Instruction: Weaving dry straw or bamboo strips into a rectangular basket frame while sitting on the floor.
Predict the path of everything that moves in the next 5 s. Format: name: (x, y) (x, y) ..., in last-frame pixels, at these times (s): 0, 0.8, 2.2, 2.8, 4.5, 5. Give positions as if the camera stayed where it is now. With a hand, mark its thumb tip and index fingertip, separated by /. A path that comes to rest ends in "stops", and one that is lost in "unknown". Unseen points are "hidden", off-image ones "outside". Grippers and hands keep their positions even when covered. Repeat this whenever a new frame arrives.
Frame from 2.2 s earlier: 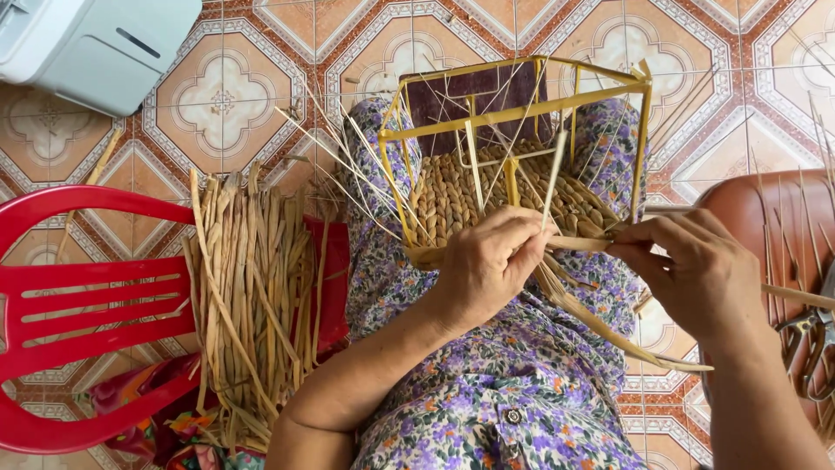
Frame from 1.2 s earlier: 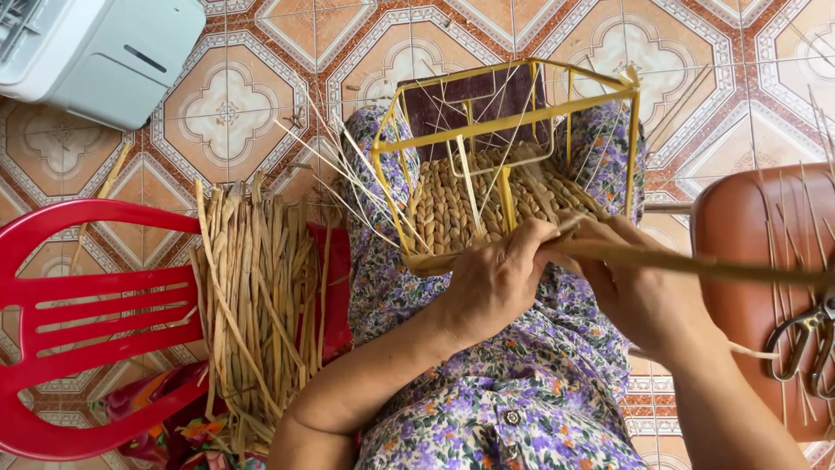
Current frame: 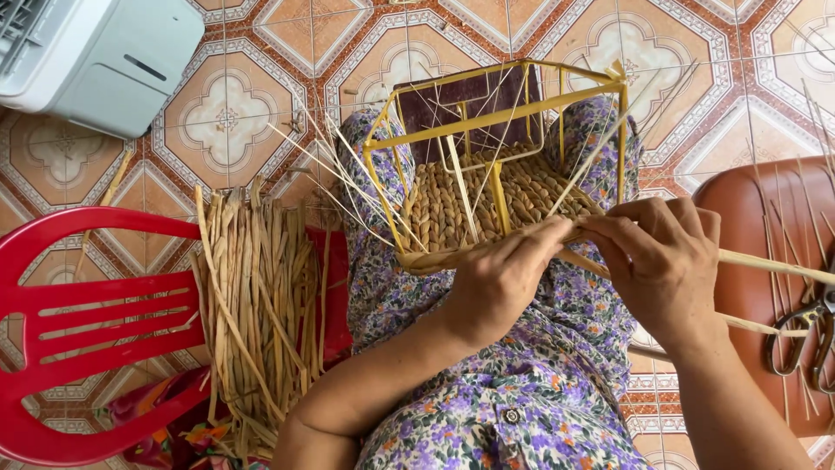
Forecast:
left hand: (561, 249)/(559, 220) (583, 241)/(575, 234) (583, 221)/(572, 222) (588, 236)/(585, 230) (284, 259)/(281, 257) (290, 265)/(284, 265)
right hand: (588, 231)/(586, 222) (614, 232)/(620, 221) (639, 245)/(643, 239) (636, 231)/(636, 224) unknown

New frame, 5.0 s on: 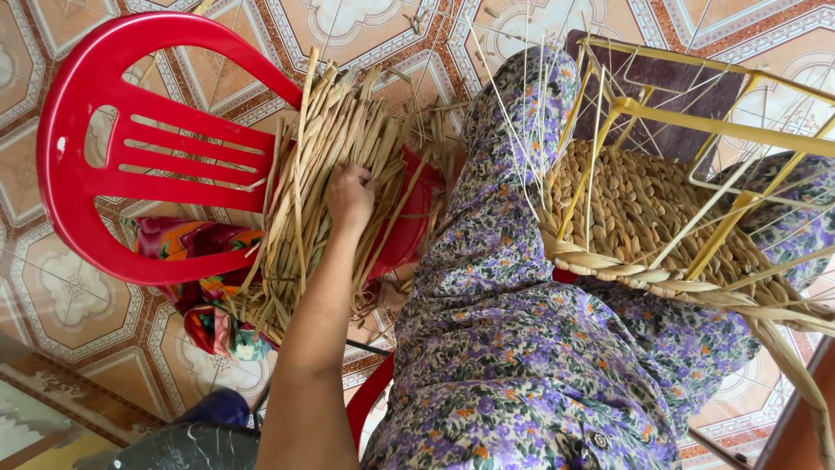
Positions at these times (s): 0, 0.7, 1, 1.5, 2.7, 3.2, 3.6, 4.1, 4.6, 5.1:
yellow wire basket frame with woven straw base: (676, 187) (676, 187) (676, 187) (656, 197) (649, 192) (650, 198) (643, 194) (644, 196) (632, 195) (660, 209)
long dry straw strand: hidden (617, 344) outside outside outside outside outside outside (816, 394) outside
left hand: (372, 183)/(366, 180) (548, 330)/(544, 335) (722, 440)/(737, 407) (784, 337)/(808, 325) (792, 328)/(790, 323) (795, 352)/(811, 328) (779, 336)/(792, 328) (798, 346)/(789, 333) (786, 318)/(767, 318) (763, 360)/(784, 333)

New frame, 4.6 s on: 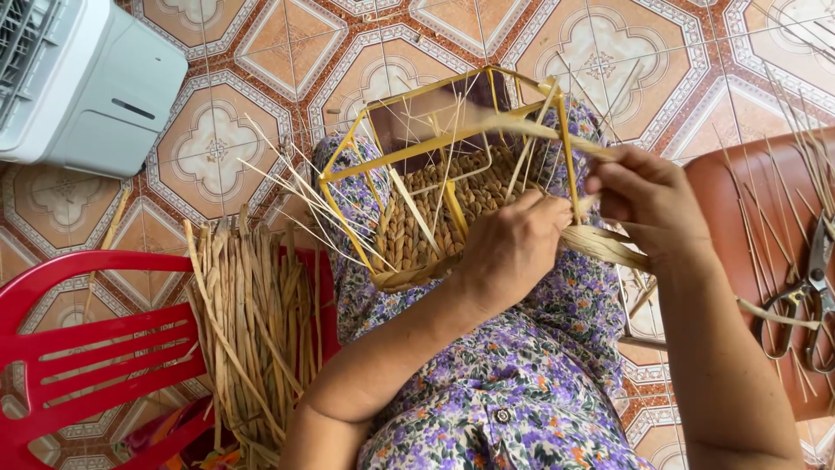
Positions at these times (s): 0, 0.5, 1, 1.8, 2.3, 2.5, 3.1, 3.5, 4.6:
yellow wire basket frame with woven straw base: (450, 180) (455, 183) (463, 174) (459, 173) (446, 174) (445, 172) (441, 173) (378, 119) (483, 152)
long dry straw strand: (633, 257) (619, 266) (608, 258) (608, 258) (607, 253) (607, 240) (609, 180) (425, 36) hidden
left hand: (563, 216)/(556, 222) (536, 261)/(529, 234) (511, 213)/(502, 215) (512, 226)/(503, 229) (552, 230)/(568, 205) (555, 214)/(570, 196) (570, 182)/(569, 165) (376, 37)/(352, 32) (371, 227)/(368, 217)
right hand: (594, 176)/(585, 172) (635, 192)/(621, 202) (698, 191)/(686, 189) (714, 193)/(702, 200) (691, 212)/(621, 214) (613, 269)/(615, 222) (580, 184)/(575, 160) (596, 170)/(595, 144) (619, 174)/(617, 156)

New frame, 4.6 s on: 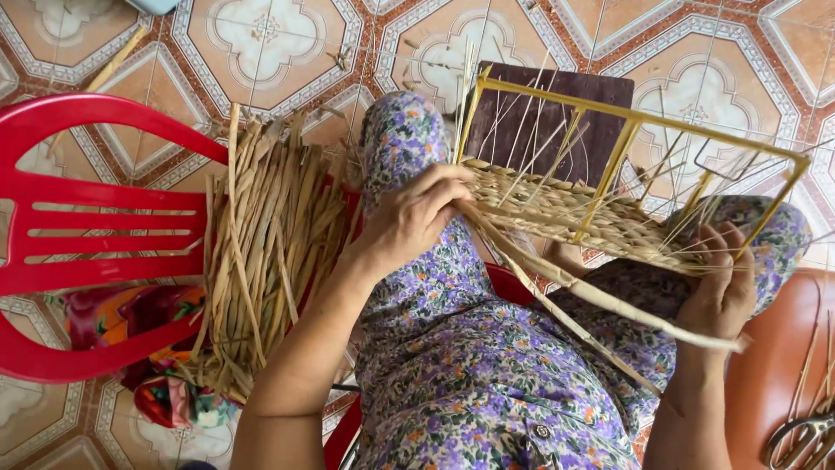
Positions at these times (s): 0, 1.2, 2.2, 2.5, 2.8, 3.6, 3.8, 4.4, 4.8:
yellow wire basket frame with woven straw base: (613, 176) (614, 169) (611, 165) (624, 164) (623, 165) (629, 166) (630, 166) (622, 173) (632, 170)
left hand: (458, 204)/(465, 194) (452, 186)/(456, 172) (478, 182)/(487, 180) (485, 176)/(482, 174) (500, 195)/(494, 188) (515, 189)/(510, 188) (517, 192)/(511, 193) (512, 193)/(506, 186) (531, 214)/(517, 206)
right hand: (728, 252)/(724, 231) (489, 219)/(480, 205) (526, 235)/(529, 216) (532, 303)/(515, 264) (655, 220)/(579, 220) (536, 205)/(537, 181) (586, 216)/(577, 211) (543, 287)/(550, 254) (599, 225)/(604, 202)

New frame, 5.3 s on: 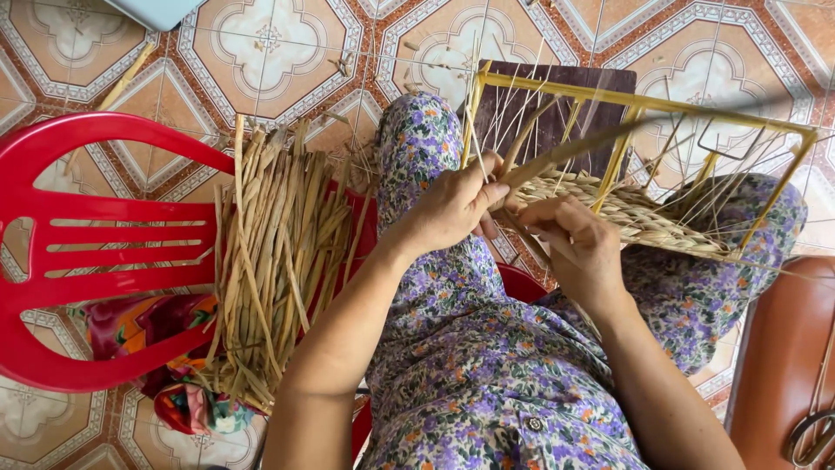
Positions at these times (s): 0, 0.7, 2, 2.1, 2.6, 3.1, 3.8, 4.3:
yellow wire basket frame with woven straw base: (622, 163) (631, 159) (593, 182) (604, 169) (618, 160) (624, 154) (626, 160) (617, 167)
left hand: (502, 185)/(503, 180) (509, 190)/(504, 159) (526, 213)/(522, 208) (524, 202)/(517, 194) (526, 188)/(526, 179) (550, 197)/(545, 196) (554, 196)/(545, 181) (563, 206)/(547, 198)
right hand: (535, 224)/(529, 216) (541, 206)/(557, 202) (677, 224)/(578, 219) (666, 221)/(581, 216) (546, 218)/(534, 202) (580, 214)/(596, 214) (559, 269)/(537, 260) (610, 242)/(619, 235)

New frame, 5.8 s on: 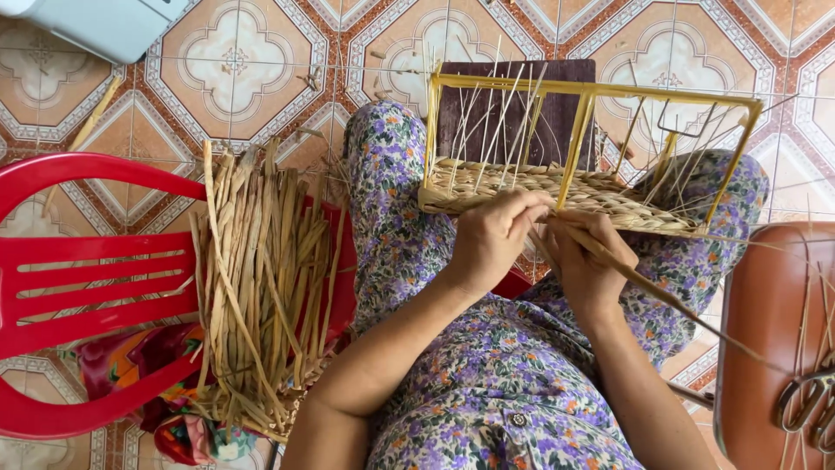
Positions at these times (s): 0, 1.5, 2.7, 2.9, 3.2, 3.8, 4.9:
yellow wire basket frame with woven straw base: (581, 157) (573, 162) (575, 156) (580, 157) (569, 157) (561, 151) (561, 151)
left hand: (544, 208)/(545, 196) (544, 194)/(531, 197) (521, 214)/(545, 186) (536, 219)/(547, 199) (528, 233)/(538, 211) (434, 227)/(437, 212) (271, 225)/(262, 220)
right hand: (557, 220)/(565, 215) (557, 251)/(550, 233) (616, 209)/(621, 213) (627, 242)/(635, 253) (655, 253)/(638, 242) (630, 264)/(626, 249) (663, 286)/(658, 272)

